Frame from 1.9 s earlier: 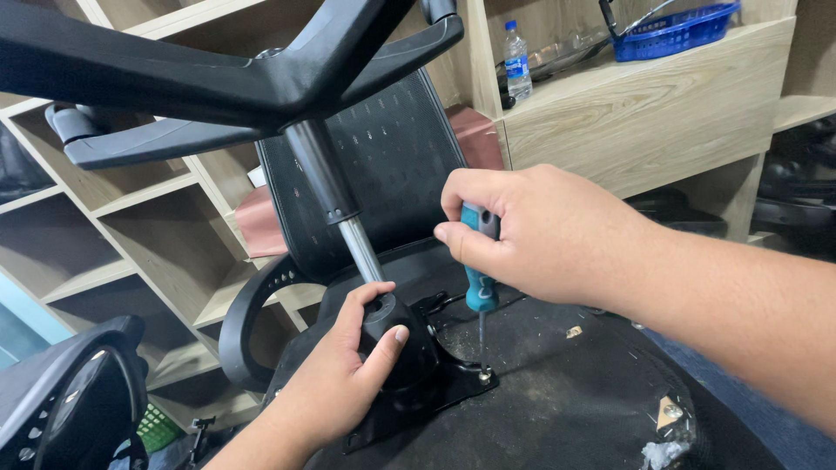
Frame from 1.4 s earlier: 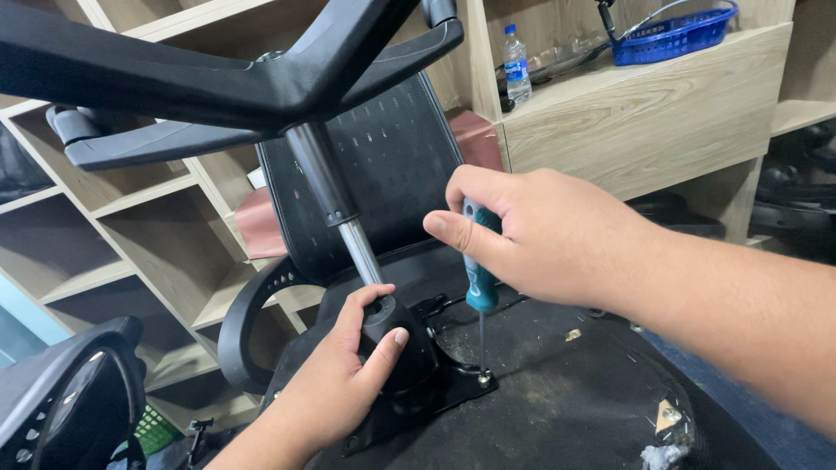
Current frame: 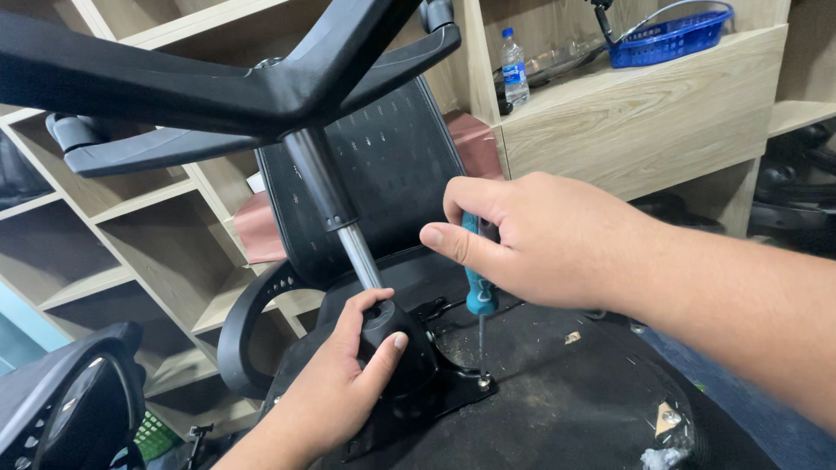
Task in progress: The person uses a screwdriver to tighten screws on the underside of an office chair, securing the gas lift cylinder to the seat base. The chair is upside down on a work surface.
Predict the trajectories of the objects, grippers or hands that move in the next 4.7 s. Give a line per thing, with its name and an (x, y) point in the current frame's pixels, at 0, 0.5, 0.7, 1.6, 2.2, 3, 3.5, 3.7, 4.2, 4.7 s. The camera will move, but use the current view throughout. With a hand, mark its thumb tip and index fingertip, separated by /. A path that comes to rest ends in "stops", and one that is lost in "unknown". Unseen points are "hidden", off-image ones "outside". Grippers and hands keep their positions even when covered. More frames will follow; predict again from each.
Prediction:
right hand: (428, 245)/(464, 241) (450, 251)/(425, 227) (452, 257)/(443, 232) (433, 249)/(469, 243) (445, 245)/(447, 233) (455, 251)/(445, 256) (436, 251)/(442, 253) (431, 247)/(468, 244) (458, 241)/(435, 234) (445, 257)/(445, 235)

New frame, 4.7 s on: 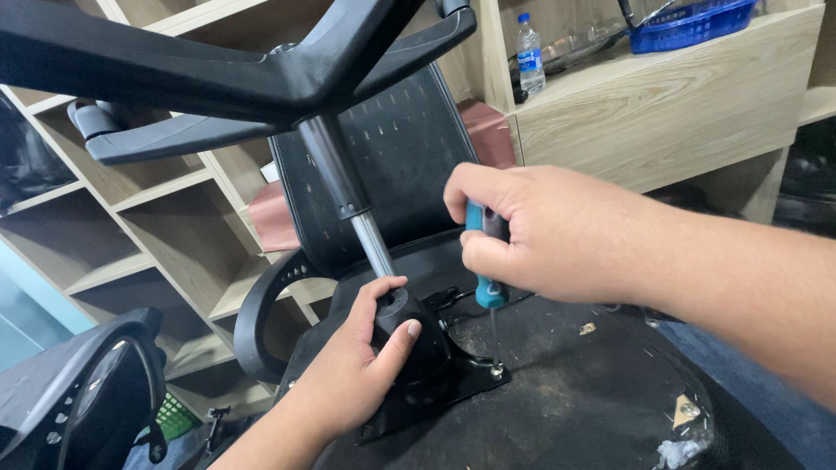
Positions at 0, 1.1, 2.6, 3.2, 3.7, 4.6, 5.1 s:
teal and gray screwdriver: (490, 285) (476, 281) (483, 272) (488, 267) (482, 273) (486, 279) (490, 273)
right hand: (462, 244)/(460, 222) (446, 241)/(441, 211) (459, 225)/(449, 194) (446, 226)/(467, 204) (446, 228)/(446, 223) (452, 231)/(444, 222) (462, 224)/(451, 216)

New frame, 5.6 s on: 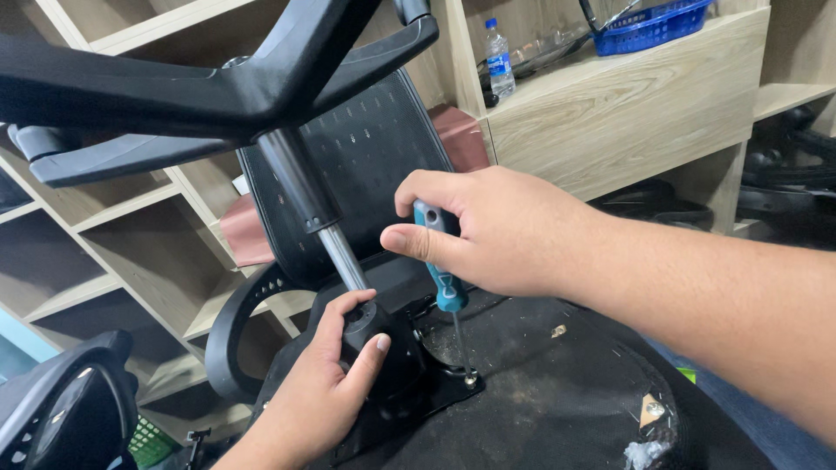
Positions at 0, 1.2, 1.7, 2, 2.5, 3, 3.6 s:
right hand: (388, 243)/(409, 221) (434, 229)/(413, 225) (429, 227)/(407, 214) (406, 244)/(426, 224) (410, 241)/(419, 217) (428, 233)/(395, 209) (427, 229)/(398, 219)

